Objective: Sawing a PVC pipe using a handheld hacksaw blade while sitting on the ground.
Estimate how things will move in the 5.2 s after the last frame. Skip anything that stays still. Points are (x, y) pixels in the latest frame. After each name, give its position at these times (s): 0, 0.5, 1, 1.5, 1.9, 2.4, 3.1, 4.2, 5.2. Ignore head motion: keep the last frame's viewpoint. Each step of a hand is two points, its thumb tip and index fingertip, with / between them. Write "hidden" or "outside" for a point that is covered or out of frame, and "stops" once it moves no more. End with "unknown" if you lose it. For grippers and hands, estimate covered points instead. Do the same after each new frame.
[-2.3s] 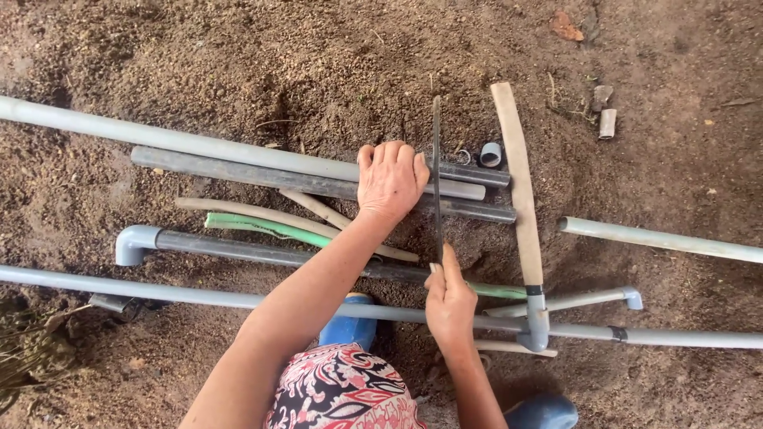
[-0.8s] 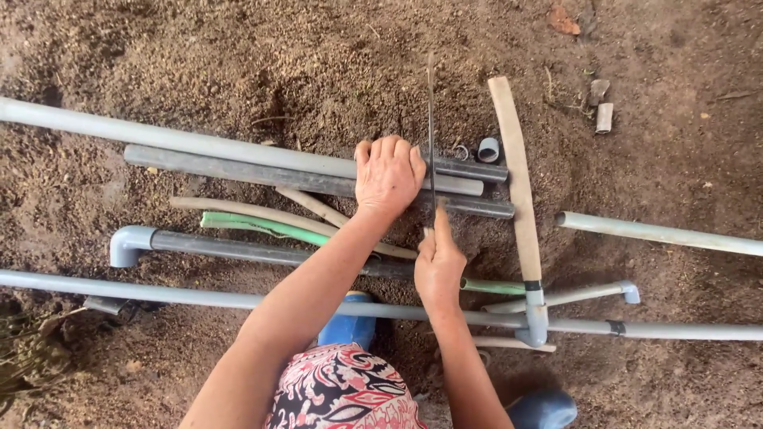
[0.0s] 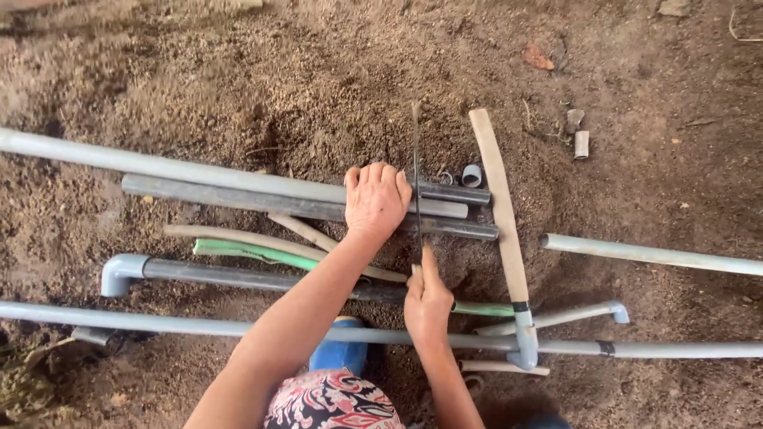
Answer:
hacksaw blade: (417, 181) (416, 196) (413, 183) (411, 177) (442, 176) (426, 195) (420, 182) (420, 193) (418, 174)
right hand: (419, 272)/(429, 246) (413, 297)/(427, 267) (417, 280)/(426, 251) (417, 265)/(424, 238) (436, 274)/(449, 244) (428, 288)/(438, 263) (423, 284)/(432, 253) (427, 297)/(429, 270) (424, 263)/(427, 238)

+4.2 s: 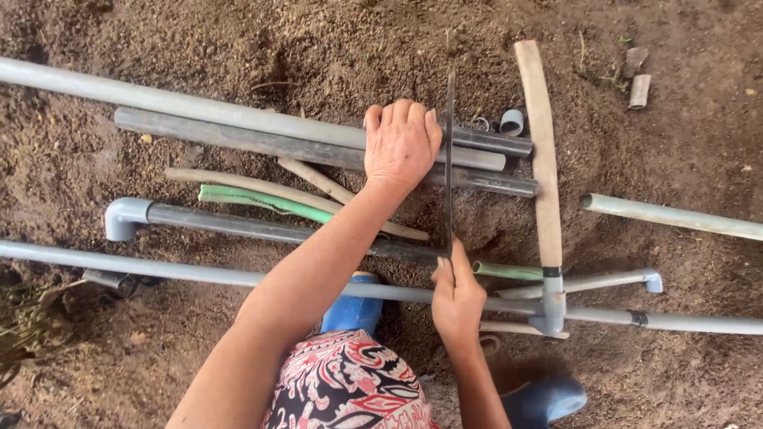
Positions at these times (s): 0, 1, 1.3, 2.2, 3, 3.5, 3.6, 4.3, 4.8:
hacksaw blade: (449, 145) (449, 122) (451, 137) (450, 135) (448, 142) (450, 124) (450, 130) (451, 125) (449, 115)
right hand: (448, 261)/(452, 232) (447, 224)/(453, 197) (449, 242)/(454, 216) (447, 241)/(457, 216) (448, 248)/(455, 216) (449, 225)/(458, 193) (446, 233)/(454, 199) (449, 227)/(459, 196) (443, 218)/(451, 185)

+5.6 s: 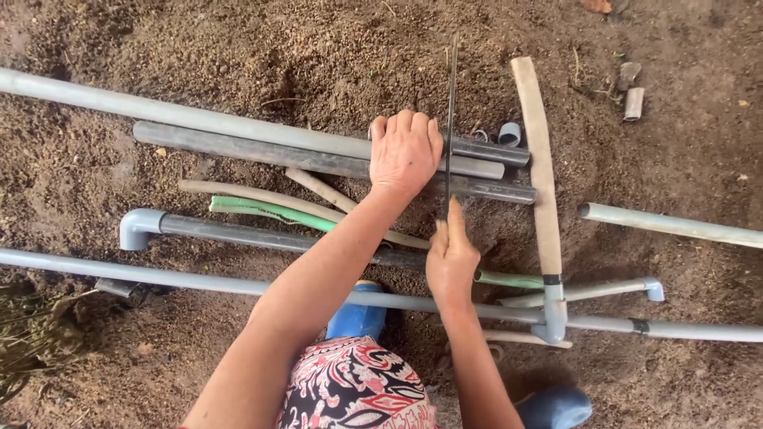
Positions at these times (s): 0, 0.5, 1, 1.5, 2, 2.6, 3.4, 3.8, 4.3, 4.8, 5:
right hand: (444, 225)/(452, 196) (445, 238)/(455, 208) (445, 228)/(452, 197) (448, 217)/(456, 189) (445, 233)/(455, 204) (450, 236)/(457, 208) (446, 226)/(459, 199) (444, 226)/(454, 200) (448, 216)/(460, 189) (447, 229)/(456, 201) (447, 239)/(460, 213)

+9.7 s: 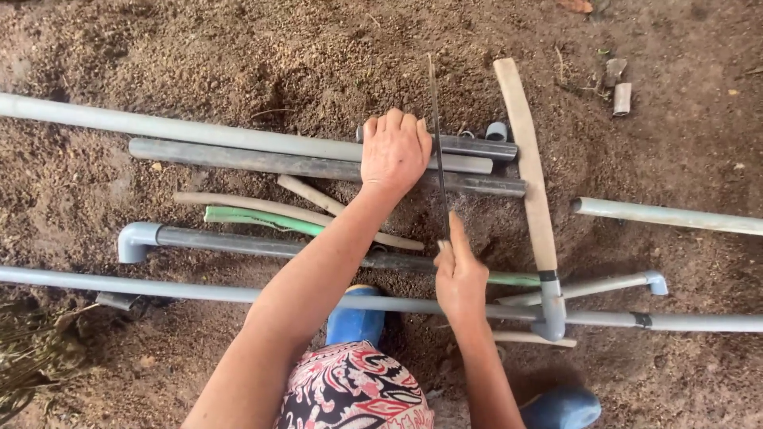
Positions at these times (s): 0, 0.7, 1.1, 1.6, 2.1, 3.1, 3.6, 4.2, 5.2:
hacksaw blade: (438, 143) (436, 123) (434, 108) (437, 107) (443, 122) (439, 134) (439, 149) (440, 145) (440, 138)
right hand: (448, 245)/(453, 211) (449, 219)/(453, 183) (442, 204)/(449, 170) (438, 204)/(447, 170) (443, 223)/(452, 192) (444, 228)/(452, 198) (443, 249)/(452, 218) (446, 242)/(450, 212) (441, 245)/(455, 210)

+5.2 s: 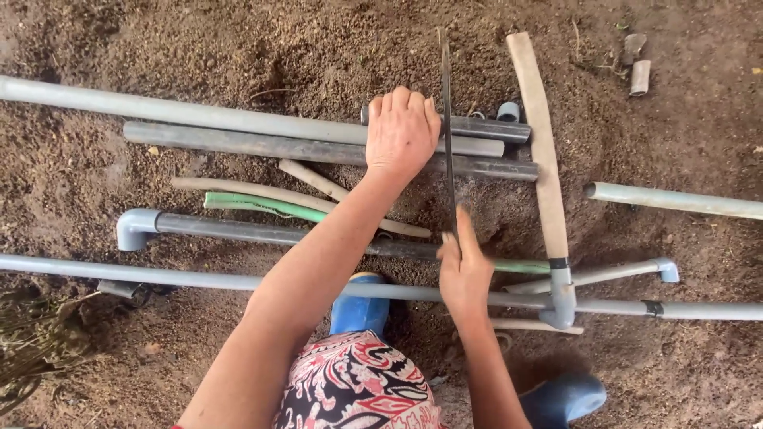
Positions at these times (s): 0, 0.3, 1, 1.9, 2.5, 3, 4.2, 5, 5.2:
hacksaw blade: (448, 129) (446, 118) (446, 124) (444, 96) (486, 108) (697, 183) outside outside outside
small dark PVC pipe stub: hidden hidden hidden hidden hidden (531, 80) outside outside outside
left hand: (429, 101)/(418, 110) (429, 104)/(419, 112) (427, 99)/(417, 110) (428, 101)/(416, 111) (432, 99)/(419, 105) (538, 25)/(515, 68) outside outside outside
right hand: (446, 241)/(462, 205) (447, 225)/(460, 191) (448, 236)/(460, 198) (446, 203)/(458, 168) (472, 213)/(489, 174) (604, 323)/(622, 247) outside/(682, 416) outside/(714, 406) outside/(705, 397)

